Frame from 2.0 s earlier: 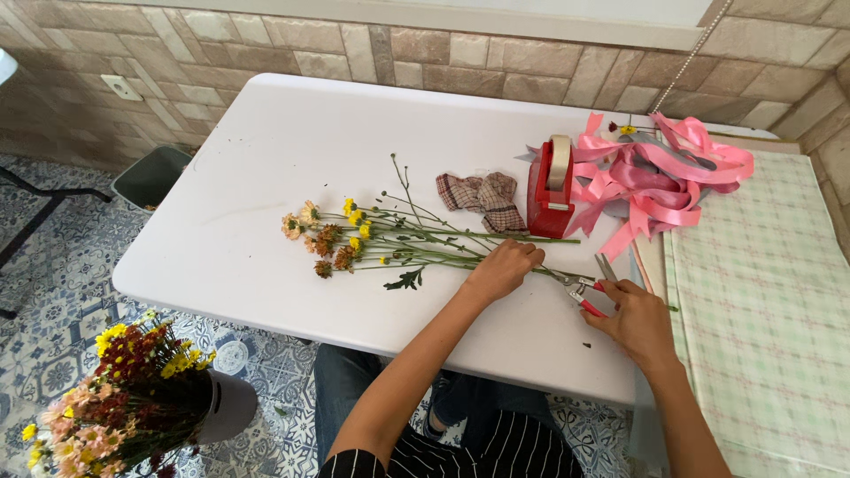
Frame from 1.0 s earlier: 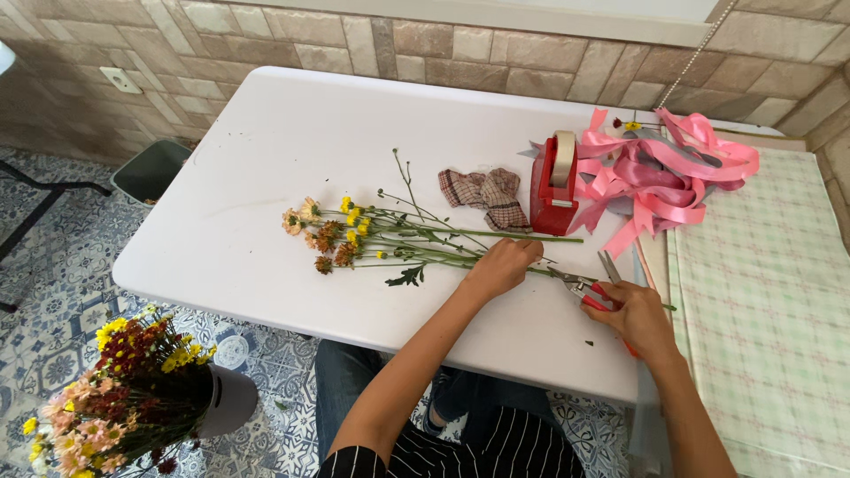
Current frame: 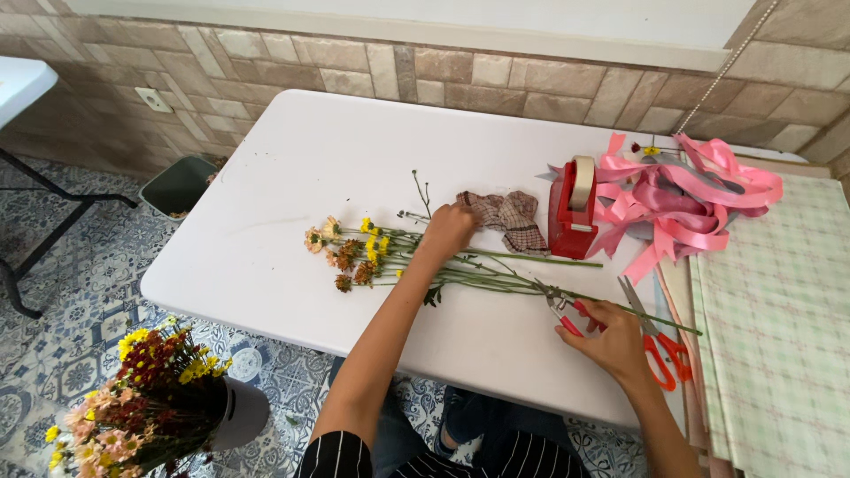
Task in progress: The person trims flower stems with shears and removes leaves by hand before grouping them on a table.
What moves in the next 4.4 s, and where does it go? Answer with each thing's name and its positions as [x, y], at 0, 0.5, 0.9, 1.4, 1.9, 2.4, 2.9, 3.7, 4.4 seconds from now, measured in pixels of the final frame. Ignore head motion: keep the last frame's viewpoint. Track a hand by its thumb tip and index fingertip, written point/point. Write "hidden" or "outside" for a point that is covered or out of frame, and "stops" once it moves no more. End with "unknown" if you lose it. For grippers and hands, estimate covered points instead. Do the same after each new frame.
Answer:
red-handled pruning shears: [567, 312] [607, 329] [629, 341] [644, 345] [640, 337] [646, 340] [646, 344] [658, 344] [552, 333]
yellow flower stem: [467, 274] [467, 270] [449, 241] [445, 247] [440, 247] [441, 251] [441, 251] [440, 242] [446, 232]
left hand: [471, 229]/[473, 229] [535, 285]/[533, 279] [490, 248]/[507, 251] [488, 254]/[500, 258] [486, 250]/[504, 253] [483, 258]/[498, 262] [485, 260]/[497, 265] [496, 248]/[517, 252] [488, 247]/[508, 245]
right hand: [561, 332]/[575, 304] [591, 339]/[606, 322] [622, 338]/[611, 334] [637, 343]/[626, 347] [631, 335]/[622, 337] [638, 339]/[628, 342] [638, 341]/[632, 353] [644, 350]/[642, 355] [546, 360]/[571, 323]

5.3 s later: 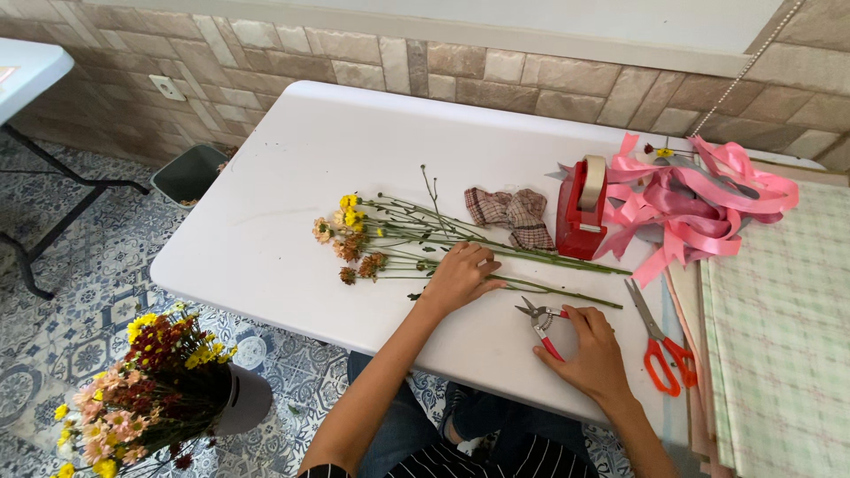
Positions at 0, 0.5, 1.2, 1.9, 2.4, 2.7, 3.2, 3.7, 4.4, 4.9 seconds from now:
red-handled pruning shears: [545, 321] [545, 327] [544, 331] [541, 310] [542, 313] [542, 314] [529, 315] [442, 285] [433, 275] [432, 273]
dark green leaf: [416, 296] [416, 296] [416, 296] [431, 294] [490, 294] stops
left hand: [505, 281]/[497, 264] [474, 278]/[483, 274] [488, 271]/[501, 261] [439, 307]/[418, 286] [471, 272]/[474, 264] [410, 213]/[414, 196] [381, 231]/[389, 229] [387, 250]/[387, 248] [389, 260]/[390, 256] [389, 260]/[390, 257]
right hand: [538, 350]/[564, 308] [539, 354]/[564, 310] [538, 360]/[562, 317] [534, 338]/[562, 297] [536, 340]/[564, 300] [534, 340]/[563, 299] [523, 340]/[546, 298] [428, 294]/[438, 281] [421, 286]/[430, 271] [421, 288]/[430, 270]

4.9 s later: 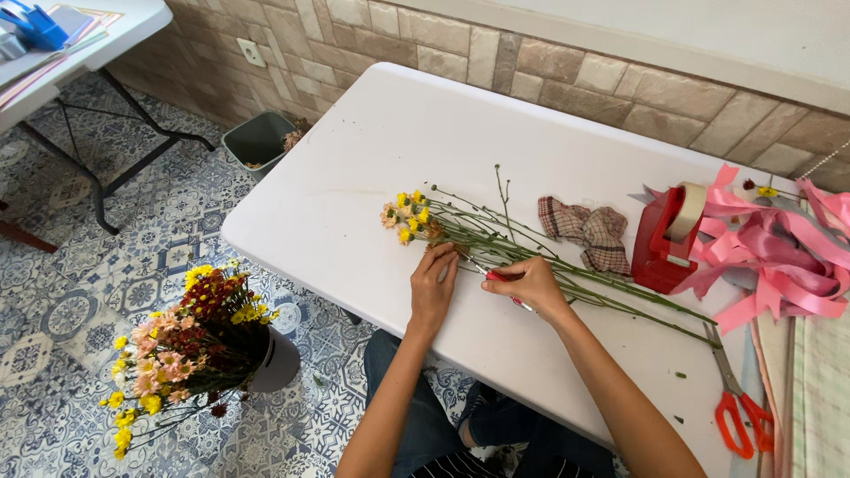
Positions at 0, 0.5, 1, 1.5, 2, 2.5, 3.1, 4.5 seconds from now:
red-handled pruning shears: [494, 276] [523, 285] [540, 255] [529, 242] [522, 234] [523, 232] [564, 265] [524, 255]
yellow flower stem: [523, 252] [523, 252] [525, 240] [525, 236] [525, 232] [523, 235] [527, 240] [515, 247]
left hand: [455, 256]/[456, 253] [460, 217]/[457, 215] [487, 217]/[475, 210] [482, 212]/[481, 209] [487, 217]/[487, 217] [483, 214]/[482, 215] [495, 199]/[502, 184] [482, 235]/[478, 234]
right hand: [481, 290]/[491, 273] [517, 311]/[531, 279] [540, 276]/[561, 241] [516, 253]/[536, 243] [517, 240]/[527, 237] [516, 243]/[530, 235] [549, 277]/[568, 267] [525, 269]/[542, 237]

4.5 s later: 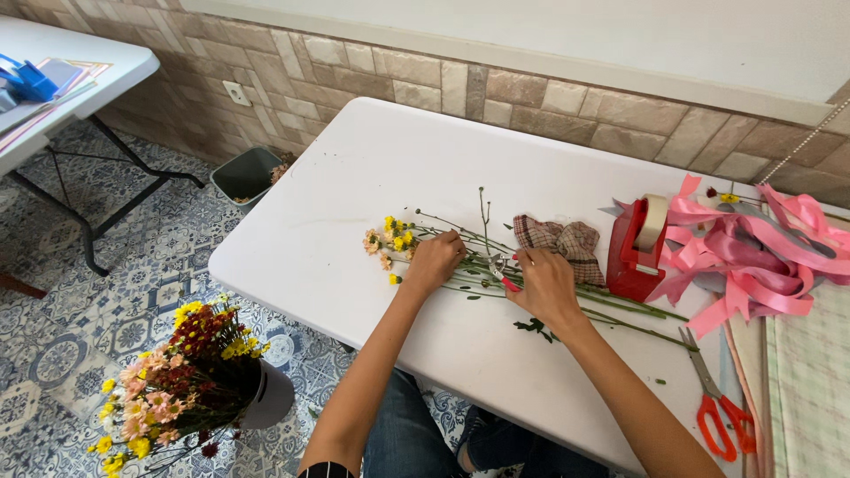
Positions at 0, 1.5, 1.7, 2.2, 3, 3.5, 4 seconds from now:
red-handled pruning shears: [503, 272] [500, 262] [499, 261] [523, 252] [524, 275] [517, 277] [519, 270]
left hand: [463, 255]/[459, 255] [467, 257]/[465, 258] [467, 258]/[464, 260] [454, 245]/[454, 243] [488, 258]/[485, 257] [488, 259]/[485, 254] [486, 250]/[485, 249]
right hand: [505, 286]/[519, 254] [509, 279]/[510, 248] [506, 276]/[509, 248] [520, 277]/[537, 246] [513, 297]/[533, 282] [507, 294]/[530, 277] [512, 290]/[532, 274]

